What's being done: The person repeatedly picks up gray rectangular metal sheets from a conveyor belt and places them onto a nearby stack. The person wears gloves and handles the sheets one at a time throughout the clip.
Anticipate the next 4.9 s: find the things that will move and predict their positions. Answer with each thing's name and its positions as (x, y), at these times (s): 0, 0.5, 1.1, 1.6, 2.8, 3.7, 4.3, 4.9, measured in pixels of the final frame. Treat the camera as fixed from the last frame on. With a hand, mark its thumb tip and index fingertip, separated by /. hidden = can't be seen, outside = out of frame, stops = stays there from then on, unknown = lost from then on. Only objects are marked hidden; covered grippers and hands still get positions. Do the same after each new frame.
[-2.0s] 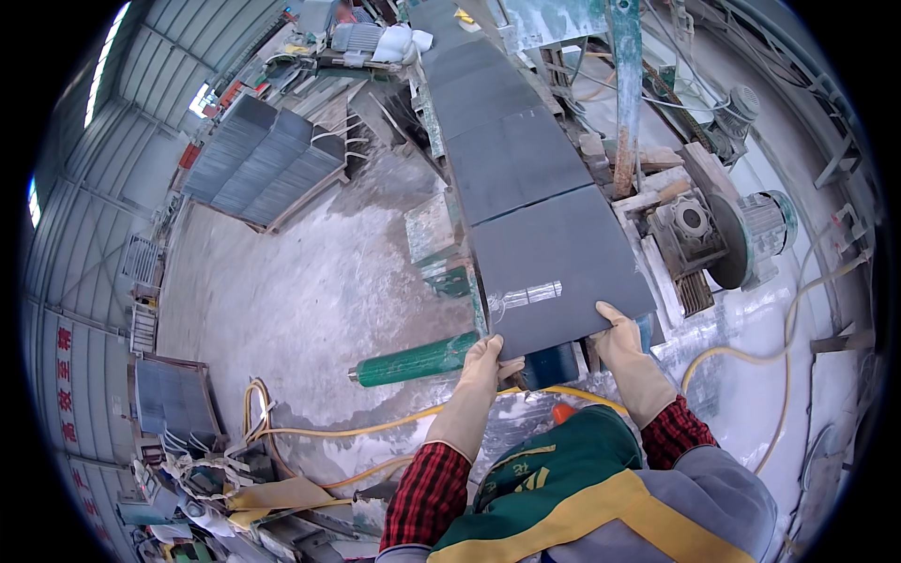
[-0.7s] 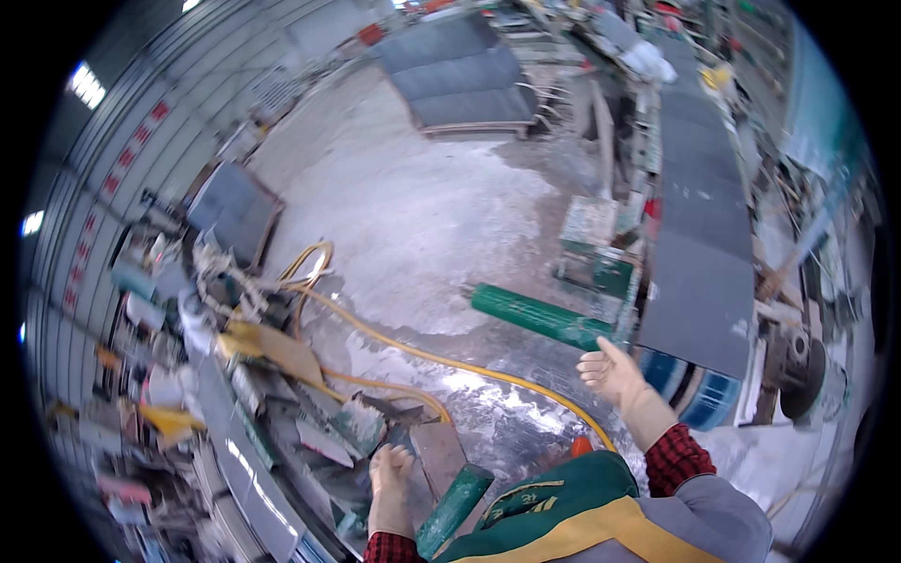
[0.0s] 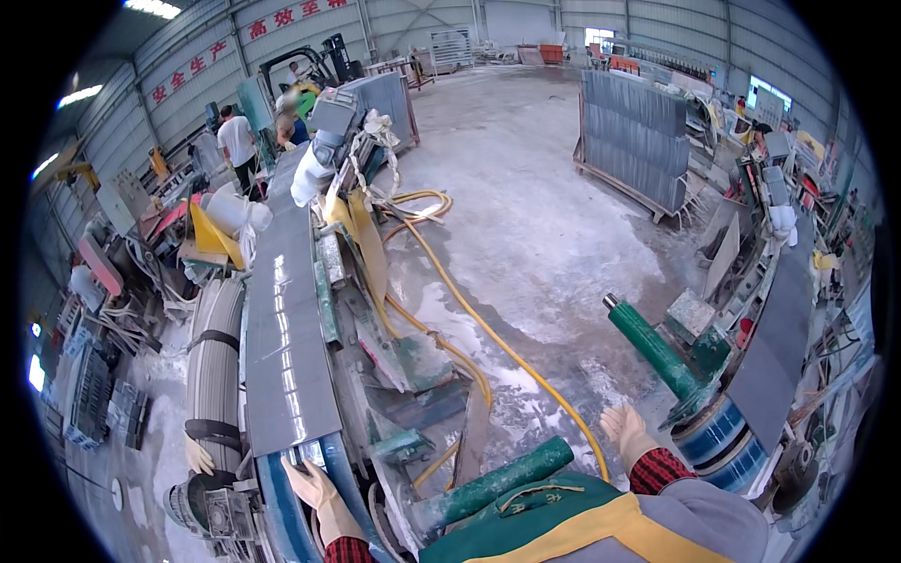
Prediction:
left hand: (304, 461)/(283, 458) (319, 449)/(296, 442) (319, 457)/(299, 449) (322, 461)/(300, 454) (323, 472)/(301, 465) (325, 479)/(302, 471) (327, 484)/(303, 476) (328, 489)/(304, 482)
right hand: (627, 403)/(613, 407) (617, 399)/(607, 403) (619, 395)/(607, 399) (592, 373)/(581, 377) (594, 380)/(584, 385) (595, 383)/(585, 389) stops

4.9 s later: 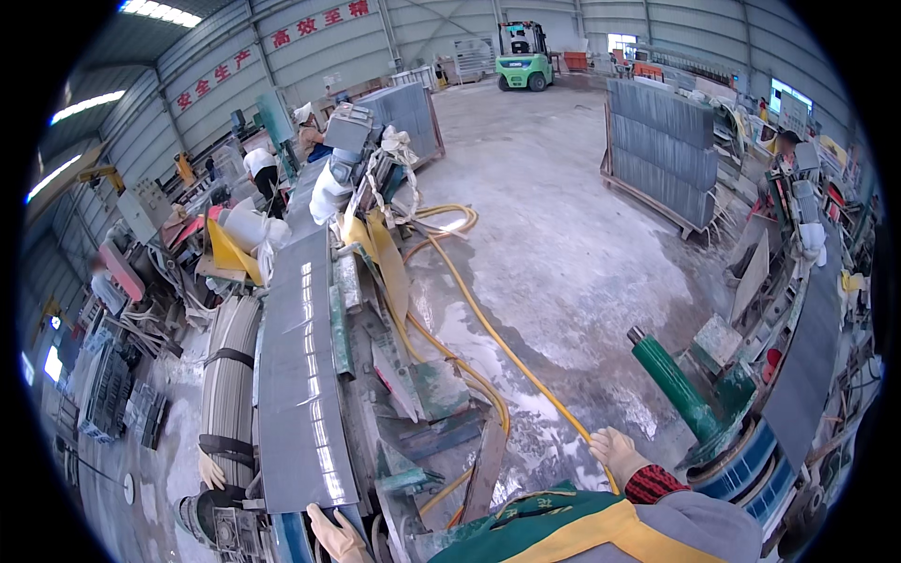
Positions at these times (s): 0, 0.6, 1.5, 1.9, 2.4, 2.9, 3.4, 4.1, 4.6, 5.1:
gray rectangular sheet: (308, 472) (308, 472) (308, 472) (308, 472) (316, 489) (293, 482) (357, 517) (766, 464) (795, 479) (793, 469)
left hand: (335, 516)/(311, 507) (335, 520)/(311, 511) (338, 527)/(314, 518) (320, 526)/(302, 525) (301, 512)/(286, 513) (301, 488)/(296, 475) (318, 493)/(316, 480) (660, 444)/(669, 432) (739, 458)/(737, 451) (739, 445)/(732, 439)
right hand: (611, 428)/(601, 431) (609, 427)/(598, 432) (610, 427)/(599, 432) (616, 433)/(607, 437) (633, 462)/(622, 465) (630, 445)/(619, 446) (603, 451)/(588, 442) (736, 498)/(719, 494) (754, 522)/(748, 515) (746, 516)/(744, 507)

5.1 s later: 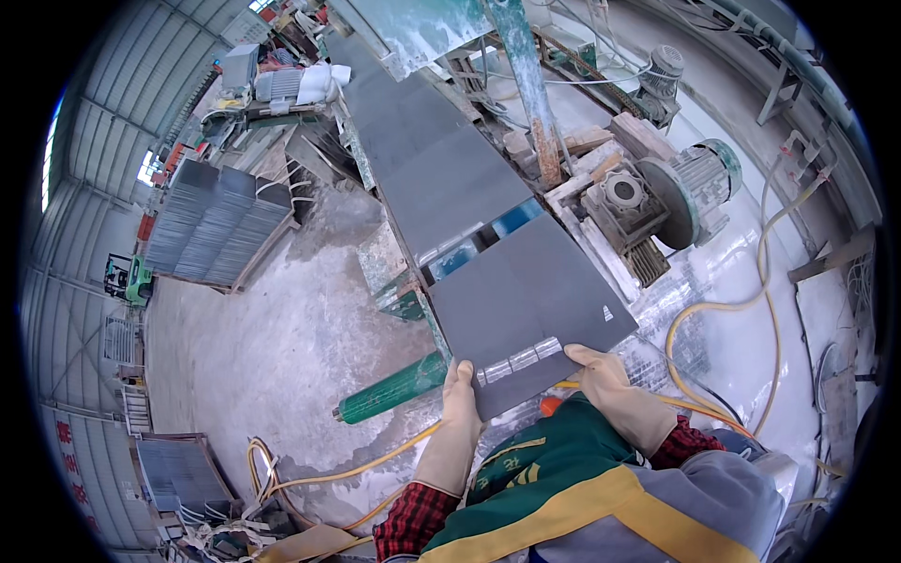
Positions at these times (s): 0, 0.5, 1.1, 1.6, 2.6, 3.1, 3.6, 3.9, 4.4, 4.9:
gray rectangular sheet: (528, 310) (506, 287) (496, 287) (472, 324) stops
left hand: (467, 363)/(463, 352) (456, 337)/(458, 326) (438, 357)/(439, 351) (426, 522)/(430, 519) outside outside outside outside unknown
right hand: (575, 353)/(562, 349) (555, 329)/(550, 325) (562, 321)/(550, 316) (521, 348)/(533, 377) (437, 468)/(443, 470) (433, 453)/(439, 457) (415, 472)/(421, 475) (419, 459)/(425, 463) (423, 483)/(429, 484) (434, 475)/(437, 480)

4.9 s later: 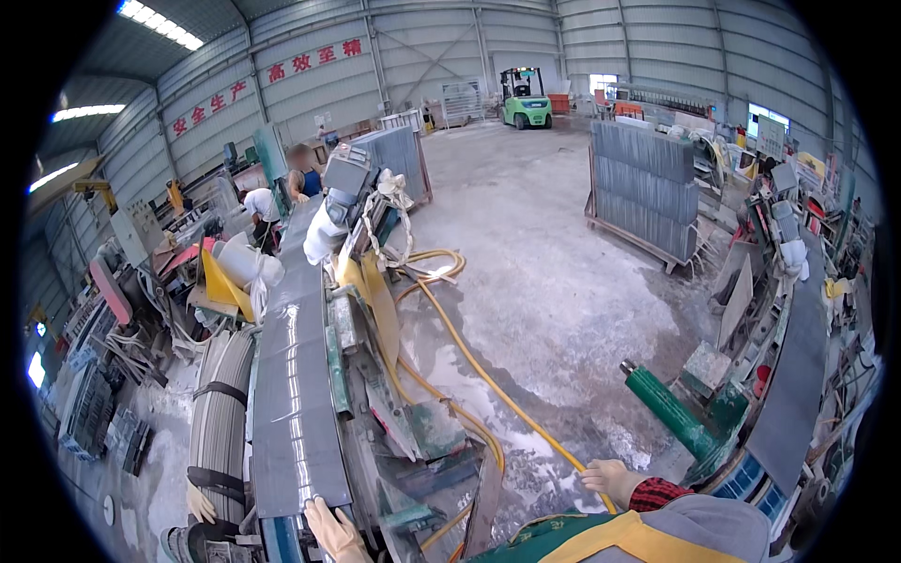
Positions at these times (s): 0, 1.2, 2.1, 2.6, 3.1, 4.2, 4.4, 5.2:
left hand: (337, 513)/(319, 501) (337, 523)/(319, 510) (339, 530)/(320, 517) (339, 534)/(320, 521) (340, 538)/(321, 525) (346, 547)/(324, 533) (346, 549)/(324, 535) (347, 554)/(325, 541)

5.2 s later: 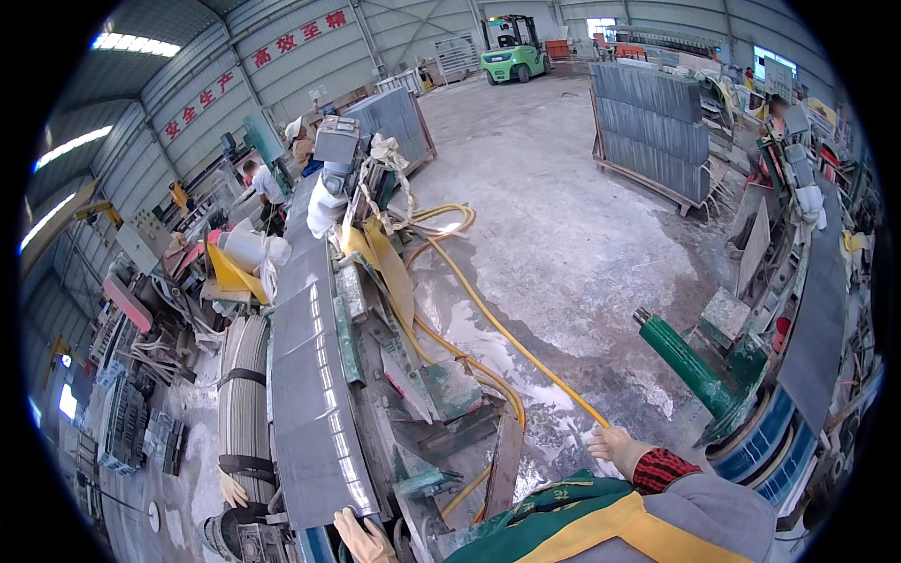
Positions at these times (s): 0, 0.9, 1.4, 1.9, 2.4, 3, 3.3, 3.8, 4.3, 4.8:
gray rectangular sheet: (329, 487) (329, 487) (329, 487) (329, 487) (329, 487) (297, 478) (245, 423) (289, 487) (612, 495) (790, 423)
left hand: (367, 522)/(346, 512) (373, 531)/(350, 520) (373, 535)/(351, 523) (377, 540)/(356, 530) (353, 546)/(340, 539) (329, 543)/(342, 538) (289, 531)/(297, 522) (305, 545)/(304, 523) (415, 518)/(434, 486) (687, 428)/(688, 426)
right hand: (597, 430)/(593, 435) (598, 431)/(593, 434) (597, 432)/(592, 435) (596, 433)/(593, 437) (621, 429)/(615, 435) (639, 440)/(632, 445) (649, 442)/(643, 446) (602, 419)/(596, 421) (586, 425)/(542, 424) (734, 487)/(732, 477)

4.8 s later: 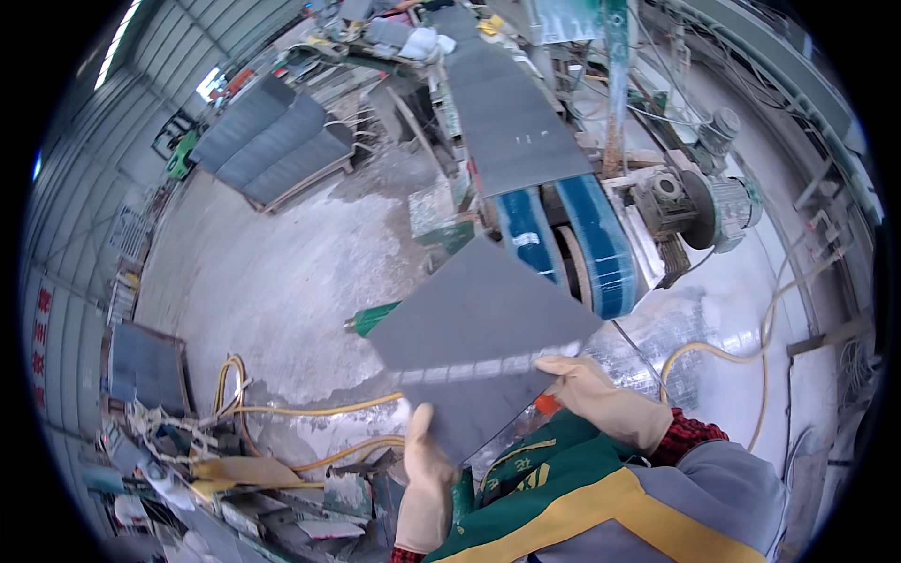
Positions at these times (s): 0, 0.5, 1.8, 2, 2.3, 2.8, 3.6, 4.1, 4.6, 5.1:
gray rectangular sheet: (479, 338) (573, 255) (556, 221) (550, 223) (550, 223) (550, 223) (550, 223) hidden hidden hidden
left hand: (423, 412)/(432, 397) (506, 296)/(508, 292) (482, 277)/(483, 277) (447, 348)/(449, 346) (406, 434)/(410, 430) outside outside outside outside outside
right hand: (545, 373)/(536, 365) (611, 305)/(603, 305) (597, 265)/(585, 277) (604, 240)/(602, 270) (529, 208)/(527, 239) (413, 418)/(415, 435) (439, 383)/(438, 398) (422, 393)/(424, 405) (416, 453)/(428, 455) (422, 439)/(433, 444)

